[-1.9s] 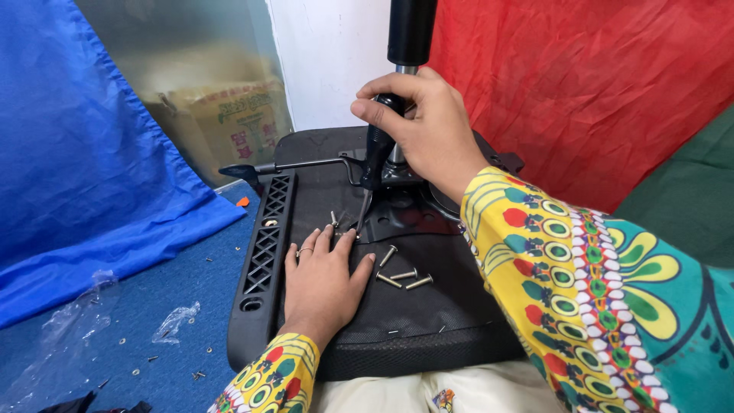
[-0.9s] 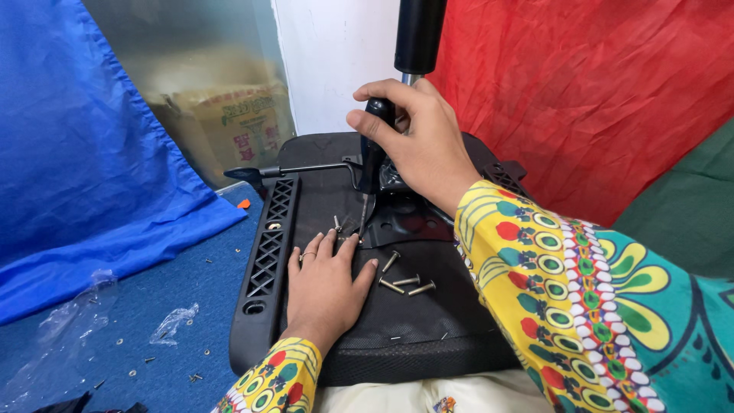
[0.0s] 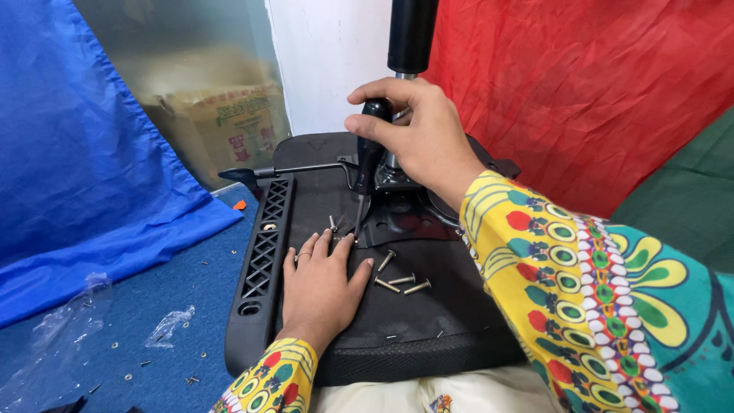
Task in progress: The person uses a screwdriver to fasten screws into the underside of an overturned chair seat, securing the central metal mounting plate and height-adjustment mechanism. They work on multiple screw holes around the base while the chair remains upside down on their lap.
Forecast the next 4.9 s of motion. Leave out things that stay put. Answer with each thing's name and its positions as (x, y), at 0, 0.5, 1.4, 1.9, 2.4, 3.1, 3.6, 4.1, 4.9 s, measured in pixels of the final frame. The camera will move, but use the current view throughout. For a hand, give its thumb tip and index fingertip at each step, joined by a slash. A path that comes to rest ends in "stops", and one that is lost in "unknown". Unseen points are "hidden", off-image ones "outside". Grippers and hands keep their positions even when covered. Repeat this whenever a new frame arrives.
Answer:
left hand: (368, 263)/(347, 232) (368, 264)/(347, 230) (367, 262)/(346, 231) (370, 261)/(348, 233) (364, 249)/(334, 225) (357, 250)/(335, 227) (358, 253)/(345, 235) (357, 252)/(350, 237) (358, 253)/(352, 234)
right hand: (352, 125)/(357, 104) (360, 113)/(358, 98) (362, 106)/(357, 91) (366, 106)/(361, 81) (364, 109)/(359, 87) (348, 108)/(330, 83) (362, 102)/(339, 71) (355, 99)/(339, 70) (358, 106)/(357, 79)

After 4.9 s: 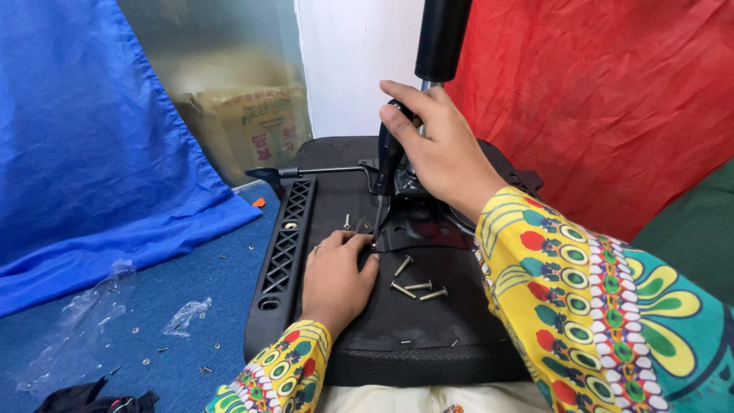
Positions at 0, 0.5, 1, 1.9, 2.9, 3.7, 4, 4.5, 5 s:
right hand: (384, 113)/(384, 87) (382, 109)/(376, 79) (390, 102)/(374, 90) (382, 107)/(366, 97) (383, 107)/(369, 88) (373, 130)/(376, 108) (375, 111)/(357, 93) (385, 113)/(369, 95) (385, 114)/(369, 95)

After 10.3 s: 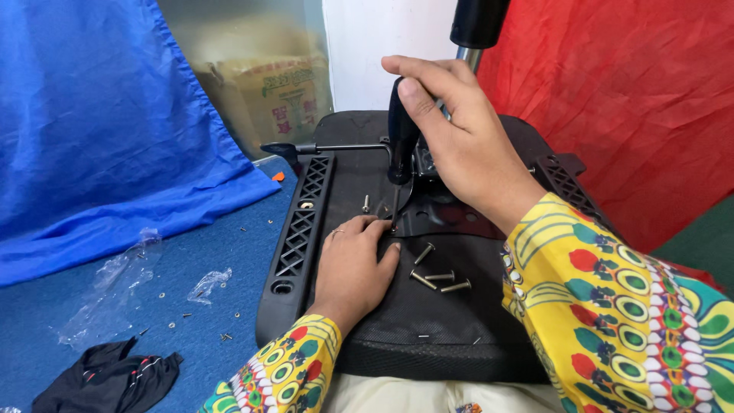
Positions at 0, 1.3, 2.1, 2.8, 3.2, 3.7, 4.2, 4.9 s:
black-handled screwdriver: (401, 148) (415, 155) (408, 148) (387, 148) (357, 156) (368, 155) stops
left hand: (394, 246)/(387, 225) (394, 245)/(383, 224) (387, 226)/(374, 208) (399, 87)/(394, 60) (363, 77)/(335, 85) (361, 95)/(350, 79) (367, 77)/(346, 74) (372, 73)/(365, 64)
right hand: (403, 90)/(389, 68) (398, 116)/(406, 93) (411, 91)/(412, 56) (415, 181)/(419, 151) (453, 234)/(452, 230) (454, 237)/(450, 235) (459, 236)/(451, 236) (422, 277)/(429, 224)

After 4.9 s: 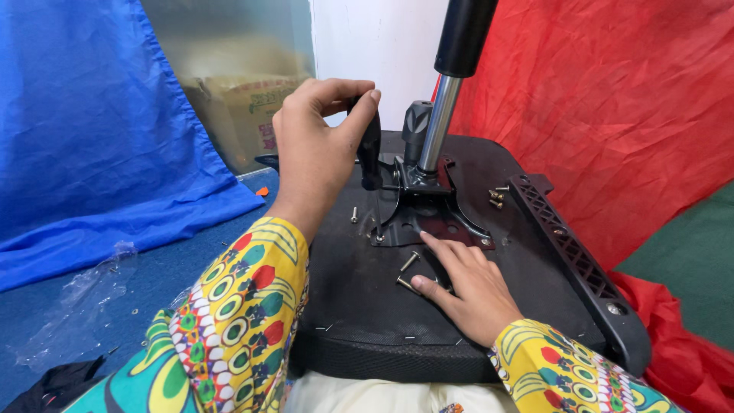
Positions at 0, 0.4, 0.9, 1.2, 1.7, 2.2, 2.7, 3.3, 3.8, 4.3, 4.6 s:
left hand: (376, 93)/(369, 85) (385, 99)/(359, 104) (365, 106)/(335, 105) (350, 102)/(339, 97) (355, 104)/(342, 102) (361, 100)/(347, 97) (375, 110)/(359, 102) (365, 105)/(353, 94) (380, 105)/(366, 88) (388, 104)/(353, 100) (377, 97)/(368, 86)
right hand: (415, 283)/(422, 233) (398, 293)/(402, 247) (403, 295)/(397, 278) stops

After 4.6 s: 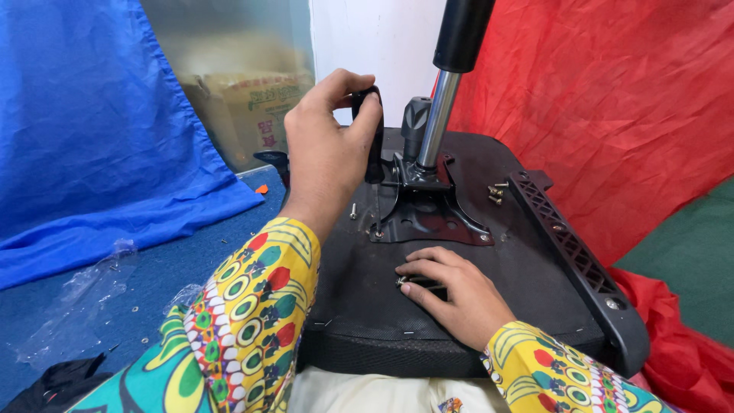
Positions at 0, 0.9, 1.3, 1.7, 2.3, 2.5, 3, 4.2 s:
left hand: (377, 92)/(367, 81) (376, 92)/(369, 70) (392, 93)/(364, 88) (393, 93)/(361, 94) (404, 90)/(387, 87) (399, 84)/(386, 71) (371, 98)/(364, 82) (383, 95)/(362, 90)

